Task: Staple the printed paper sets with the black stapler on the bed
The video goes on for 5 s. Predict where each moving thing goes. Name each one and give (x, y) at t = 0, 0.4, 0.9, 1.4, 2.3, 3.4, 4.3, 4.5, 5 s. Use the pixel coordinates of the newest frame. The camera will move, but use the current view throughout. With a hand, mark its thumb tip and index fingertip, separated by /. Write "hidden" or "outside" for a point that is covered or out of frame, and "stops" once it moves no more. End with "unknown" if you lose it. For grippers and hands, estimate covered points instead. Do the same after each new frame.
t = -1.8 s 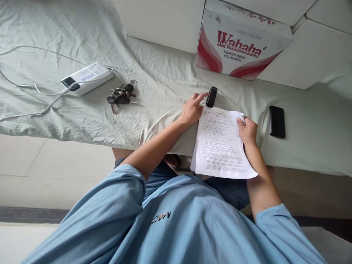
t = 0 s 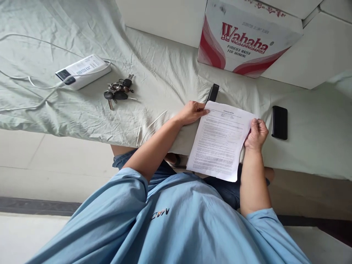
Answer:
left hand: (210, 112)/(196, 113) (210, 116)/(199, 117) (212, 115)/(198, 115) (211, 107)/(196, 112) (212, 111)/(199, 112) (212, 107)/(199, 113) (209, 102)/(199, 111) stops

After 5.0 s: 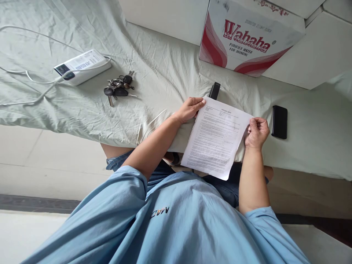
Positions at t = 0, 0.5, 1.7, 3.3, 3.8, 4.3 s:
stack of printed paper sheets: (216, 137) (216, 137) (214, 134) (251, 124) (236, 129) (238, 148)
left hand: (210, 100)/(200, 110) (210, 101)/(201, 111) (210, 96)/(196, 105) (208, 114)/(201, 115) (210, 112)/(200, 117) (221, 126)/(209, 124)
right hand: (251, 118)/(253, 122) (250, 118)/(251, 122) (246, 151)/(244, 153) (247, 141)/(250, 136) (228, 165)/(229, 169) (263, 154)/(270, 139)

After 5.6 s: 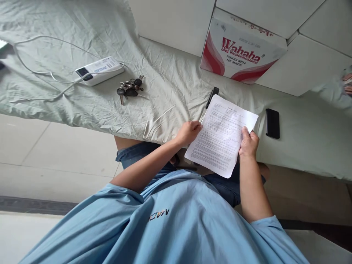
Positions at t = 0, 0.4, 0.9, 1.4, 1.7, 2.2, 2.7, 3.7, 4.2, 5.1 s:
stack of printed paper sheets: (221, 135) (217, 143) (218, 140) (218, 139) (218, 139) (217, 139) (217, 141) (220, 139) stops
left hand: (201, 125)/(197, 131) (196, 132)/(194, 138) (198, 129)/(198, 133) (199, 115)/(205, 111) (197, 112)/(206, 100) (201, 110)/(212, 102) (202, 105)/(206, 107) unknown
right hand: (244, 126)/(242, 128) (236, 124)/(239, 131) (235, 121)/(239, 129) (237, 121)/(240, 129) (236, 121)/(241, 129) (236, 120)/(240, 131) (242, 128)/(241, 132) (244, 128)/(245, 128) (249, 125)/(248, 132) (245, 124)/(244, 128)

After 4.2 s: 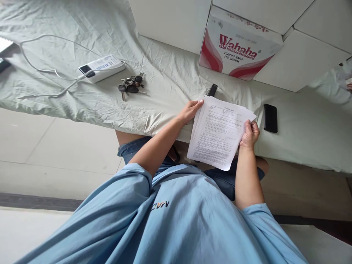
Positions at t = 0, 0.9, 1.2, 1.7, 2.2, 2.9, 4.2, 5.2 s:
stack of printed paper sheets: (218, 133) (217, 133) (217, 133) (214, 133) (215, 133) (212, 130) (237, 115) (227, 118)
left hand: (206, 98)/(204, 110) (207, 100)/(206, 110) (207, 100)/(206, 110) (205, 99)/(203, 110) (205, 99)/(205, 110) (207, 98)/(201, 108) (204, 112)/(202, 108) (203, 110)/(199, 113)
right hand: (247, 120)/(247, 127) (243, 119)/(243, 124) (243, 118)/(242, 123) (241, 118)/(240, 123) (245, 116)/(243, 120) (232, 154)/(231, 159) (251, 136)/(255, 131) (246, 147)/(248, 147)

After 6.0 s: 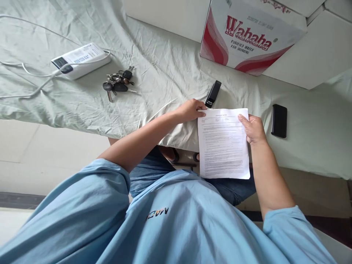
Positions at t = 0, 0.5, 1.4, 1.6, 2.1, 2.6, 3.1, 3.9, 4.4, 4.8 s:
stack of printed paper sheets: (223, 143) (219, 139) (217, 138) (216, 139) (215, 139) (215, 138) (218, 138) (220, 142) (224, 135) (224, 133)
black stapler: (213, 94) (213, 94) (213, 94) (213, 94) (213, 94) (213, 94) (221, 93) (230, 91) stops
left hand: (203, 116)/(204, 114) (202, 109)/(202, 105) (198, 103)/(201, 99) (198, 102)/(203, 100) (199, 103)/(202, 92) (196, 99)/(207, 95) (199, 104)/(212, 99) (204, 96)/(205, 98) (213, 111)/(206, 112) (206, 99)/(203, 107)
right hand: (236, 114)/(234, 118) (238, 112)/(236, 117) (239, 114)/(241, 119) (240, 115)/(241, 119) (241, 115)/(242, 119) (240, 113)/(241, 120) (242, 110)/(242, 119) (244, 116)/(244, 122) (253, 112)/(253, 119) (254, 111)/(253, 119)

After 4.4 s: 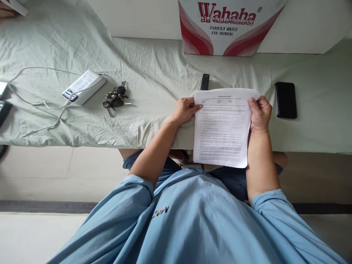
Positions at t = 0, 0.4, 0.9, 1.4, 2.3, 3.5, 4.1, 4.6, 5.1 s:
stack of printed paper sheets: (223, 128) (223, 125) (223, 127) (222, 126) (220, 128) (219, 128) (218, 123) (223, 107) (241, 116)
left hand: (206, 105)/(201, 108) (195, 94)/(198, 103) (198, 97)/(197, 108) (198, 96)/(195, 108) (199, 97)/(195, 109) (201, 99)/(195, 109) (196, 95)/(195, 103) (190, 88)/(195, 93) (198, 113)/(198, 107)
right hand: (250, 97)/(254, 105) (251, 96)/(253, 104) (249, 97)/(248, 105) (248, 98)/(248, 103) (246, 98)/(247, 101) (244, 97)/(244, 101) (237, 107)/(236, 109) (241, 150)/(244, 143) unknown

